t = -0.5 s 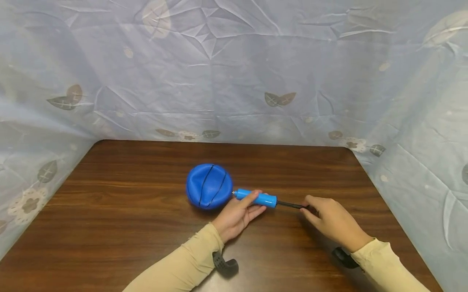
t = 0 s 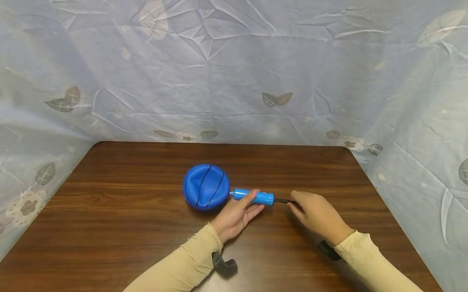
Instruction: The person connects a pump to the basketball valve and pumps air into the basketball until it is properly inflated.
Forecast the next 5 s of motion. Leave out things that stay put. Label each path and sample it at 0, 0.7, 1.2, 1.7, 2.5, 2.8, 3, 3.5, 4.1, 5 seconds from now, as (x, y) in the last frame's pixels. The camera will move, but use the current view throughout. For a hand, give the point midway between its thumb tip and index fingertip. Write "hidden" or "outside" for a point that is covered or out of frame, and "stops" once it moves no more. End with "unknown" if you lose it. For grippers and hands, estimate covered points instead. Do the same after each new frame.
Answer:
blue hand pump with black handle: (255, 197) (254, 195) (244, 189) (235, 185) (229, 185) (225, 183) (224, 184) (225, 184) (228, 186) (229, 186)
left hand: (256, 191) (254, 188) (246, 183) (235, 179) (228, 178) (224, 177) (225, 177) (225, 178) (230, 180) (231, 181)
right hand: (290, 206) (299, 204) (266, 194) (267, 191) (256, 191) (259, 190) (253, 189) (262, 190) (249, 191) (249, 194)

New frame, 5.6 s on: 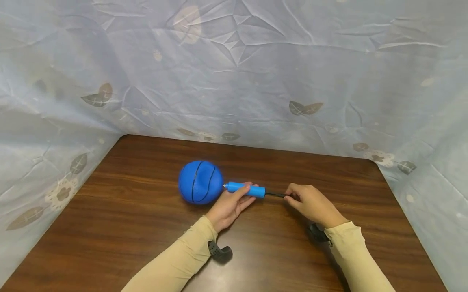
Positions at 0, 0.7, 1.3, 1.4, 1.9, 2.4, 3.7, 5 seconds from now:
right hand: (283, 199) (283, 201) (274, 202) (272, 202) (291, 202) (273, 202) (284, 204) (287, 205)

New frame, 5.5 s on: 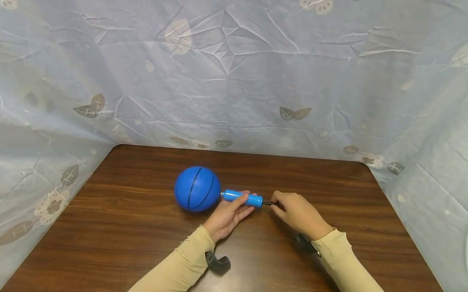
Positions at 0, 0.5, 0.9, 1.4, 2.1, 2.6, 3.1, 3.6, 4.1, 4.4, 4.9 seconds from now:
right hand: (270, 206) (273, 209) (281, 208) (267, 209) (278, 208) (273, 211) (281, 209) (271, 212) (286, 210) (271, 208) (283, 209)

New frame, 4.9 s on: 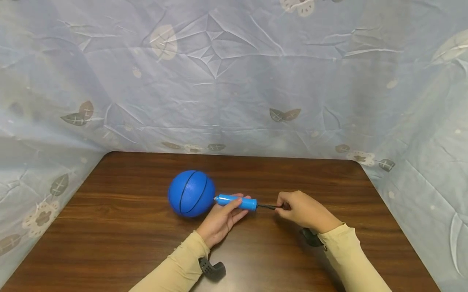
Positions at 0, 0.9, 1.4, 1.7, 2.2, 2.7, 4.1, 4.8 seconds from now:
right hand: (276, 210) (262, 211) (272, 208) (262, 209) (271, 211) (271, 210) (267, 210) (259, 209)

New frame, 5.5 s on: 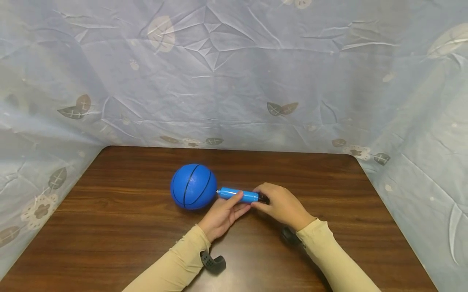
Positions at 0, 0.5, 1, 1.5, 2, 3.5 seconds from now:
small blue basketball: (194, 187) (194, 187) (200, 184) (201, 182) stops
blue hand pump with black handle: (241, 195) (242, 195) (247, 191) (247, 193) (245, 191) (252, 186)
left hand: (244, 192) (246, 196) (233, 193) (216, 181) stops
right hand: (251, 199) (250, 198) (255, 195) (253, 194) (250, 195) (260, 188)

